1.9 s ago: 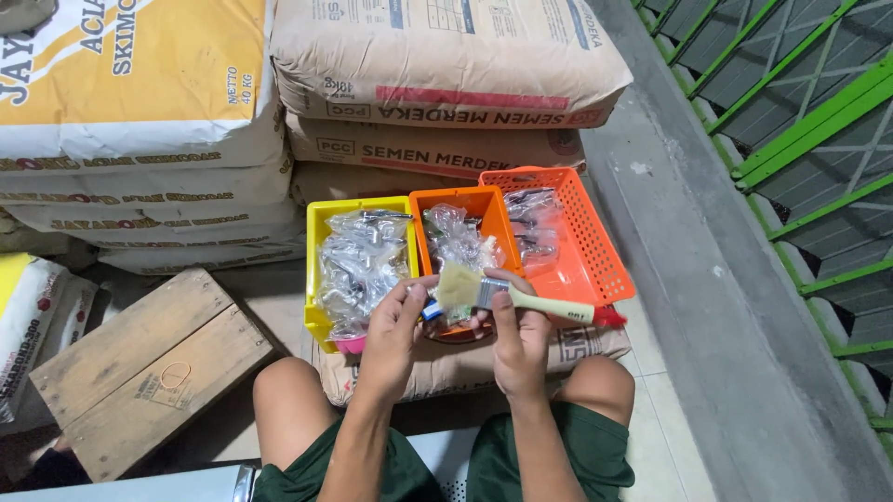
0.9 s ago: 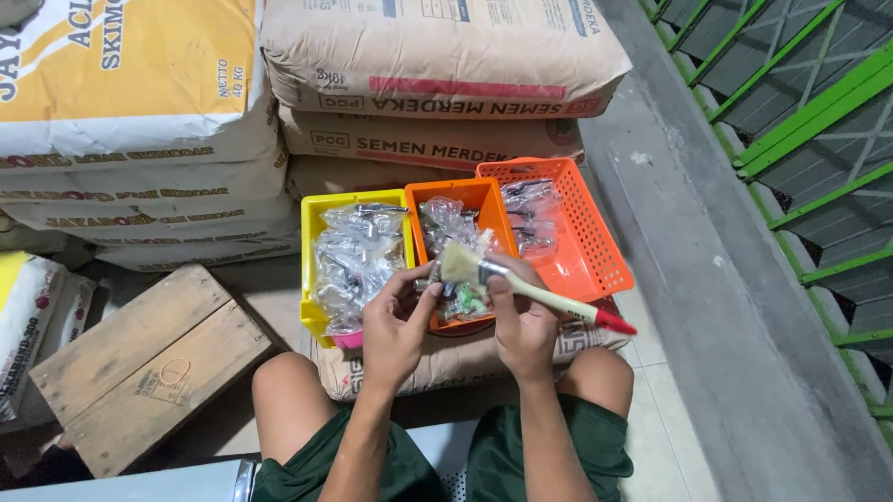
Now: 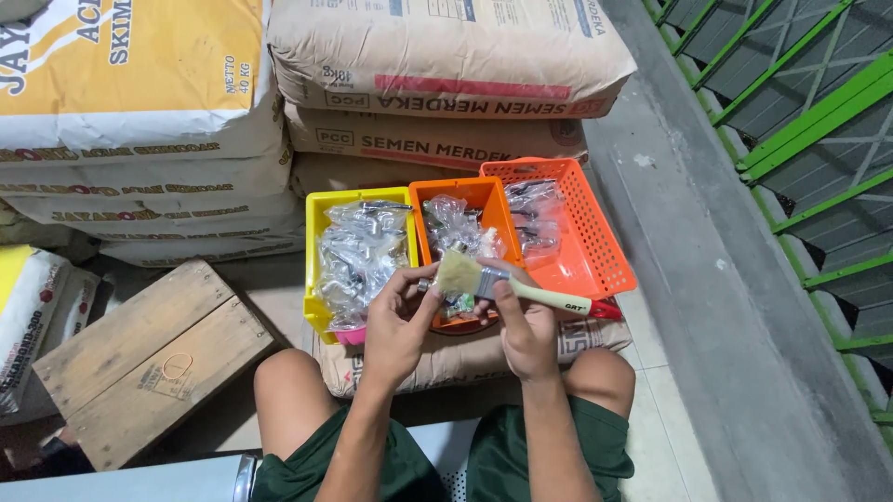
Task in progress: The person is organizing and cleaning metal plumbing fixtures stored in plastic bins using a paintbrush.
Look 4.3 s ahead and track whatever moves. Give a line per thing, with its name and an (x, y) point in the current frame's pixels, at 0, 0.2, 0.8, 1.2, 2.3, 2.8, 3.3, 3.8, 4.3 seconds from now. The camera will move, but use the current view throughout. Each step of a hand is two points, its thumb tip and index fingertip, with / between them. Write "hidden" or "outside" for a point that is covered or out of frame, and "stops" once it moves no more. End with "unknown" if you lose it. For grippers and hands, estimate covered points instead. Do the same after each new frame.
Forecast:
paintbrush with red-tipped cream handle: (525, 291) (529, 287) (537, 284) (524, 291) (538, 255) (534, 246) (534, 254) (530, 251) (522, 260)
metal faucet with blue handle: (434, 286) (440, 278) (438, 263) (435, 263) (445, 241) (444, 237) (442, 253) (436, 249) (439, 243)
left hand: (442, 290)/(441, 269) (443, 287)/(440, 267) (435, 278)/(433, 259) (436, 282)/(430, 258) (442, 259)/(447, 238) (442, 248)/(447, 232) (441, 247)/(449, 250) (431, 233)/(444, 255) (431, 245)/(451, 232)
right hand: (501, 279)/(486, 255) (508, 272)/(496, 248) (509, 271)/(497, 243) (495, 279)/(490, 250) (513, 254)/(497, 236) (507, 242)/(494, 231) (501, 255)/(484, 240) (514, 252)/(493, 241) (486, 259)/(473, 241)

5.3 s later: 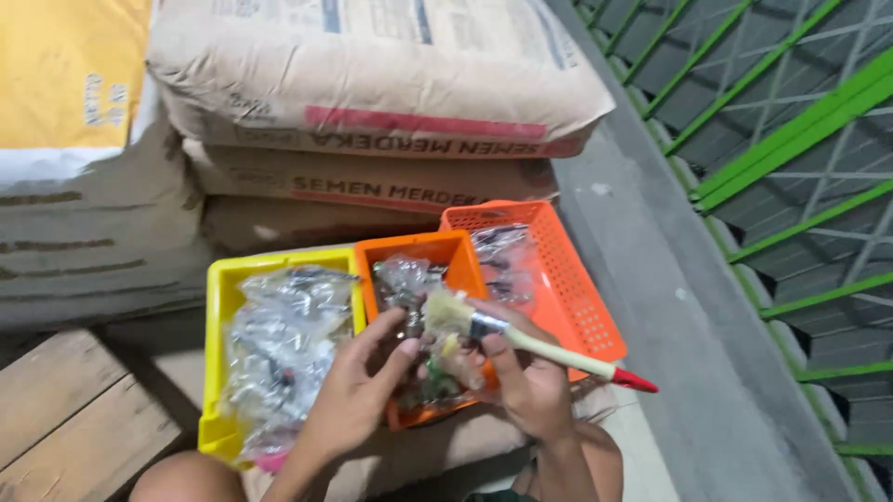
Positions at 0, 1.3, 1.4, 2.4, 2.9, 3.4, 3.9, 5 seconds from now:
paintbrush with red-tipped cream handle: (533, 344) (531, 351) (521, 367) (515, 362) (535, 343) (553, 337) (534, 363) (574, 360)
metal faucet with blue handle: (416, 329) (406, 322) (412, 308) (413, 327) (419, 335) (411, 332) (433, 324) (445, 337)
left hand: (409, 353)/(411, 319) (412, 343)/(409, 303) (408, 337)/(409, 310) (396, 325)/(430, 314) (402, 335)/(441, 322) (413, 345)/(432, 328) (425, 356)/(434, 293) (441, 371)/(438, 299)
right hand: (489, 342)/(476, 310) (479, 342)/(472, 307) (468, 360)/(455, 329) (460, 363)/(444, 334) (486, 339)/(469, 314) (520, 337)/(495, 309) (502, 346)/(516, 301) (536, 348)/(536, 311)

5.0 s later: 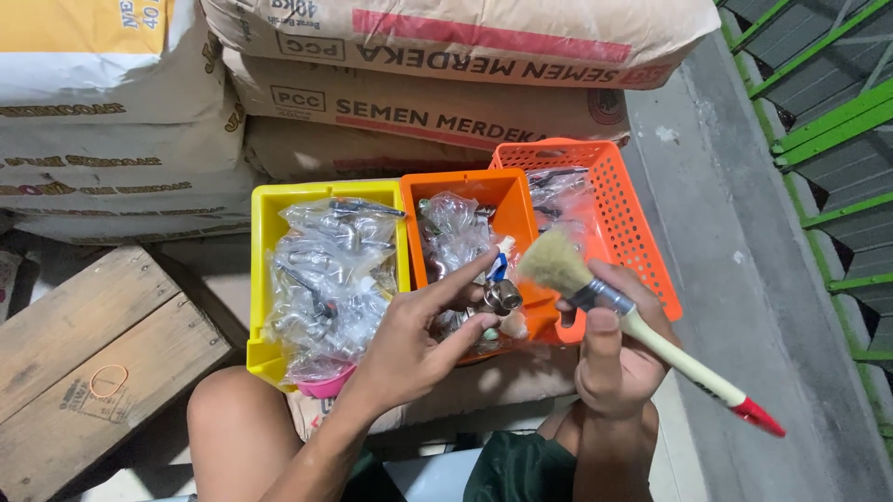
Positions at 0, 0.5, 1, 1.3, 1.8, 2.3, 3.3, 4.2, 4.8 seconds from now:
paintbrush with red-tipped cream handle: (642, 330) (593, 341) (620, 332) (572, 347) (571, 363) (575, 359) (633, 371) (584, 362) (591, 346)
metal faucet with blue handle: (497, 291) (470, 271) (456, 292) (445, 283) (443, 294) (457, 303) (458, 350) (453, 274) (459, 270)
left hand: (488, 326)/(492, 249) (448, 306)/(485, 260) (494, 330)/(481, 288) (452, 292)/(461, 308) (426, 281)/(474, 302) (425, 268)/(507, 293) (438, 317)/(488, 361) (431, 289)/(475, 260) (455, 291)/(469, 243)
right hand: (599, 313)/(601, 272) (529, 334)/(508, 305) (573, 308)/(576, 265) (504, 327)/(498, 286) (502, 357)/(483, 318) (504, 352)/(488, 316) (560, 369)/(531, 338) (521, 353)/(516, 311) (522, 323)/(521, 279)

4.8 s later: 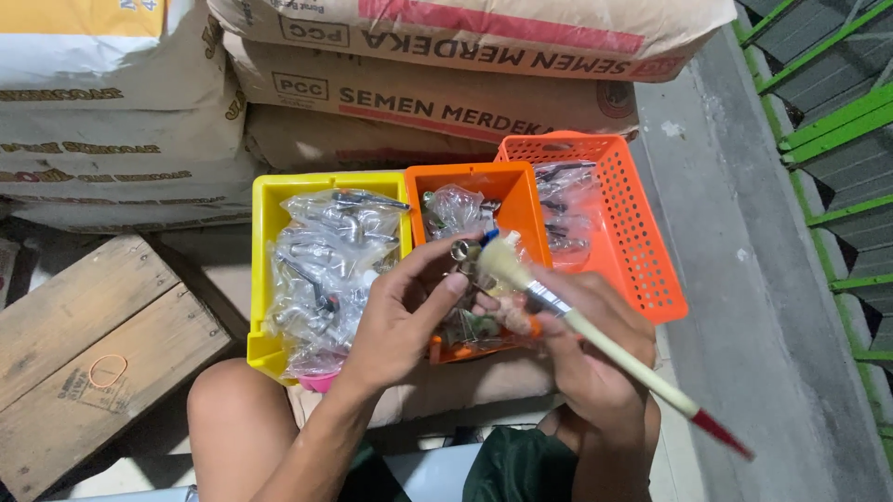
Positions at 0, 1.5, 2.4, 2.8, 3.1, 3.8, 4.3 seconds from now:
paintbrush with red-tipped cream handle: (603, 343) (617, 364) (602, 353) (631, 348) (622, 343) (610, 354) (612, 326)
metal faucet with blue handle: (467, 262) (447, 258) (474, 271) (490, 277) (490, 283) (454, 265) (466, 283)
left hand: (463, 284)/(478, 235) (438, 257)/(443, 238) (461, 277)/(492, 271) (482, 298)/(498, 260) (486, 304)/(484, 225) (446, 286)/(474, 255) (474, 294)/(488, 284)
right hand: (531, 318)/(532, 273) (531, 348)/(523, 307) (541, 327)/(546, 285) (572, 329)/(574, 281) (561, 324)/(568, 276) (533, 340)/(514, 304) (546, 312)/(533, 276)

